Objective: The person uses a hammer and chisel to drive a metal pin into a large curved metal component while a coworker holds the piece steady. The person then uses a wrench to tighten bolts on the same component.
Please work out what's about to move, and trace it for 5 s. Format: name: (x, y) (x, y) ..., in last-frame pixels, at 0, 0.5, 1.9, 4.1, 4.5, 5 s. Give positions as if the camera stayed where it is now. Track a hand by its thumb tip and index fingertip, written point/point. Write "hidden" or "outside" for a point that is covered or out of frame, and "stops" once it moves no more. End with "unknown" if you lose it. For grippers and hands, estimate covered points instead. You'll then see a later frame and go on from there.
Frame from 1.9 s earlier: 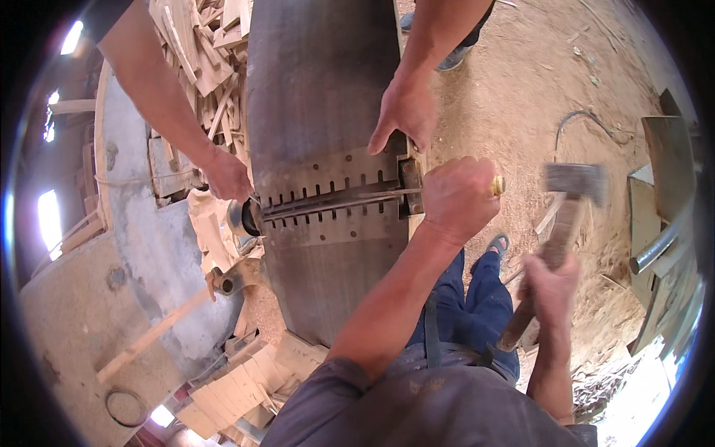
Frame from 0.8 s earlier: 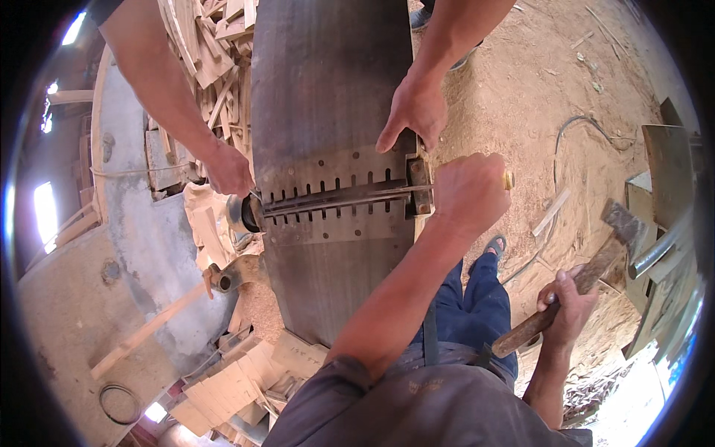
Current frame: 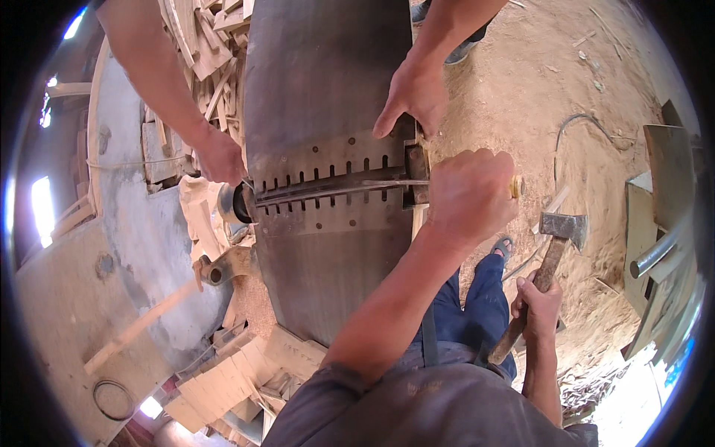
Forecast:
wooden-handled hatchet: (549, 267) (545, 264) (554, 260) (573, 261) (602, 261) (639, 277)
left hand: (501, 188)/(502, 181) (498, 185)/(496, 177) (495, 177)/(494, 169) (499, 175)/(491, 173) (493, 175)/(490, 177) (488, 172)/(490, 177)
right hand: (521, 280)/(529, 283) (519, 277)/(527, 280) (520, 274)/(528, 277) (527, 268)/(537, 271) (551, 269)/(559, 267) (602, 258)/(607, 263)

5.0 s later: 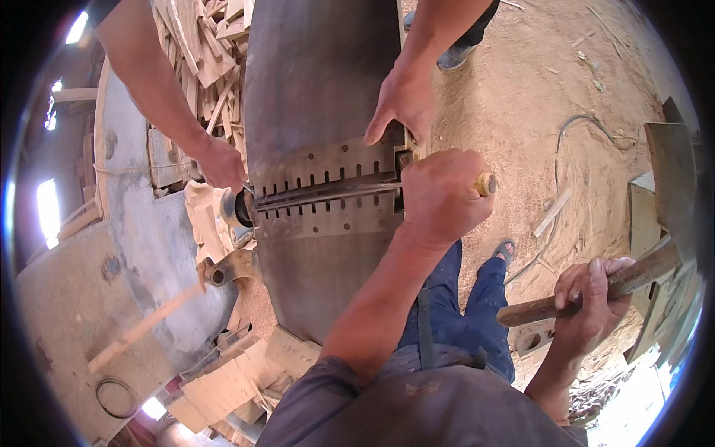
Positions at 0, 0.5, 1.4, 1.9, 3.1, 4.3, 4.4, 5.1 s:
wooden-handled hatchet: (632, 277) (562, 261) (550, 263) (531, 242) (559, 258) (540, 236) (578, 243) (545, 236)
right hand: (593, 258)/(599, 263) (525, 275)/(534, 278) (512, 281)/(524, 282) (505, 269)/(514, 266) (526, 270)/(534, 274) (508, 260)/(517, 262) (539, 253)/(544, 261) (519, 258)/(528, 259)

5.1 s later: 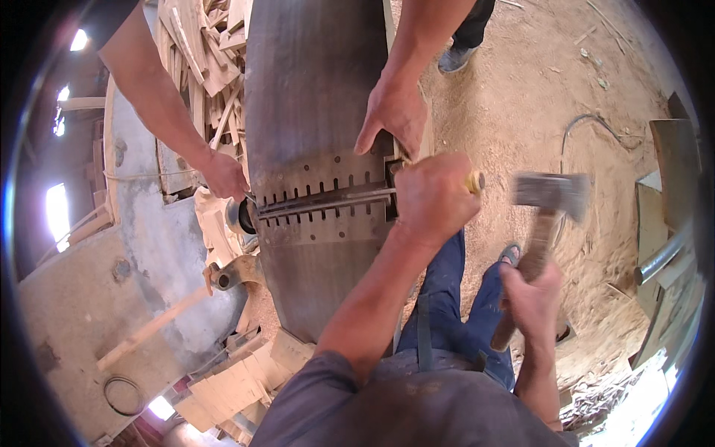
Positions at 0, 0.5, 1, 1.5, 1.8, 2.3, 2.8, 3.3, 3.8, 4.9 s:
wooden-handled hatchet: (540, 244) (596, 261) (521, 242) (554, 234) (534, 239) (560, 235) (592, 253) (552, 270) (535, 290) (496, 299)
long yellow-handled screwdriver used as a chisel: (406, 189) (409, 189) (412, 191) (408, 190) (407, 189) (406, 190) (411, 187) (440, 194) (417, 255) (371, 286)
left hand: (470, 181)/(465, 178) (468, 186)/(464, 180) (472, 188)/(469, 181) (468, 185)/(464, 181) (470, 184)/(465, 179) (470, 185)/(463, 180) (474, 185)/(466, 177) (514, 203)/(511, 194) (471, 272)/(471, 265) (428, 291)/(427, 267)
right hand: (512, 266)/(521, 268) (555, 259)/(560, 260) (511, 265)/(519, 264) (523, 257)/(532, 263) (518, 257)/(524, 263) (529, 256)/(536, 257) (544, 244)/(547, 255) (522, 286)/(529, 286) (506, 314)/(517, 310) (474, 324)/(486, 320)

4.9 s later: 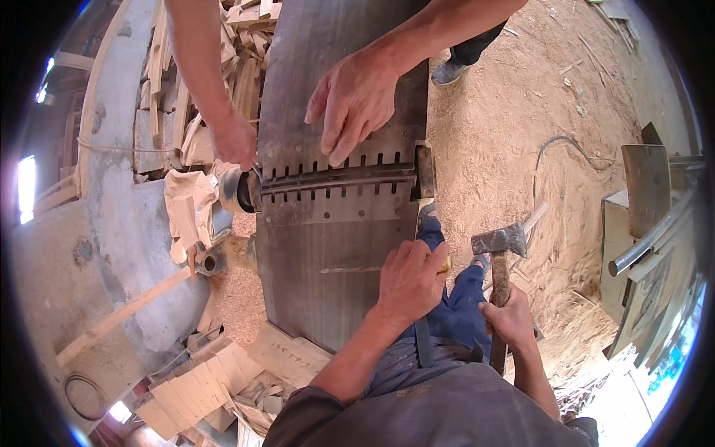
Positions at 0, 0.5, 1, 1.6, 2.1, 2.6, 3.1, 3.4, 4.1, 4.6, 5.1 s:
wooden-handled hatchet: (500, 282) (506, 281) (520, 268) (530, 264) (533, 261) (536, 255) (533, 240) (564, 243) (555, 239) (580, 248) (537, 230)
long yellow-handled screwdriver used as a chisel: (387, 268) (444, 219) (438, 181) (443, 179) (446, 178) (448, 175) (445, 178) (446, 180) (441, 179) stops
left hand: (443, 273)/(446, 248) (497, 246)/(508, 225) (499, 202)/(499, 190) (507, 192)/(500, 184) (509, 188)/(504, 180) (504, 177)/(502, 176) (499, 180)/(497, 178) (498, 183)/(498, 184) (497, 178)/(495, 178) stops
right hand: (481, 306)/(492, 302) (485, 301)/(495, 297) (499, 292)/(511, 289) (508, 286)/(520, 284) (509, 282)/(522, 280) (512, 276)/(523, 277) (504, 255)/(514, 259) (523, 245)/(530, 253) (523, 251)/(532, 258) (526, 245)/(534, 251) (509, 253)/(519, 254)

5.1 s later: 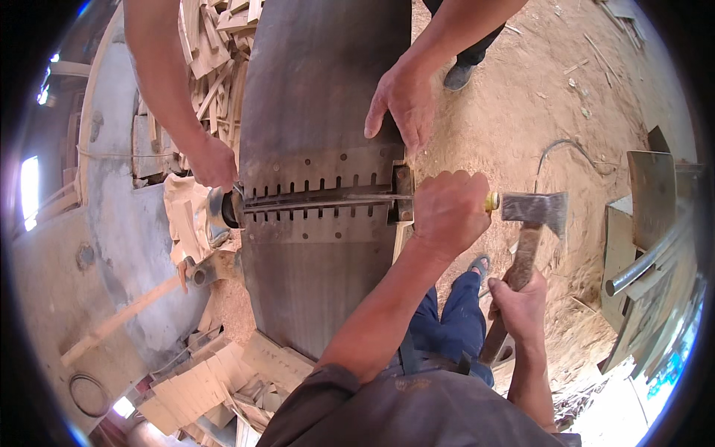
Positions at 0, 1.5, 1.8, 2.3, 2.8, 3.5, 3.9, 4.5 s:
wooden-handled hatchet: (525, 255) (522, 249) (554, 265) (522, 244) (570, 254) (572, 245) (553, 241) (483, 321)
long yellow-handled screwdriver used as a chisel: (421, 198) (424, 194) (423, 193) (423, 192) (420, 193) (417, 193) (403, 193) (390, 310)
left hand: (478, 199)/(476, 198) (476, 193)/(473, 192) (474, 193)/(473, 191) (475, 193)/(473, 190) (474, 192)/(471, 191) (470, 190)/(468, 188) (462, 190)/(458, 188) (436, 318)/(436, 313)
right hand: (493, 278)/(504, 279) (507, 265)/(515, 266) (520, 261)/(525, 265) (499, 269)/(504, 270) (542, 257)/(546, 266) (541, 255)/(547, 260) (519, 261)/(526, 265) (472, 345)/(481, 338)

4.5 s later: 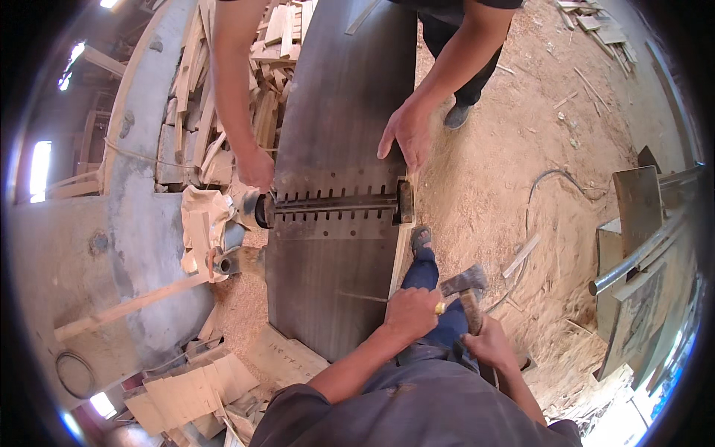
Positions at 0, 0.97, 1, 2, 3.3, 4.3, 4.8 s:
wooden-handled hatchet: (473, 314) (489, 323) (489, 323) (522, 288) (534, 266) (482, 249) (528, 260)
long yellow-handled screwdriver used as a chisel: (392, 302) (426, 220) (426, 218) (423, 208) (420, 203) (412, 208) (430, 205)
left hand: (431, 310)/(431, 304) (471, 242)/(469, 239) (471, 236)/(470, 233) (464, 214)/(461, 211) (461, 205)/(459, 203) (451, 213)/(451, 212) (470, 208)/(469, 206)
right hand: (464, 335)/(472, 330) (475, 343)/(483, 340) (475, 343)/(483, 341) (501, 301)/(512, 300) (508, 273)/(517, 274) (468, 263)/(473, 261) (508, 267)/(517, 267)

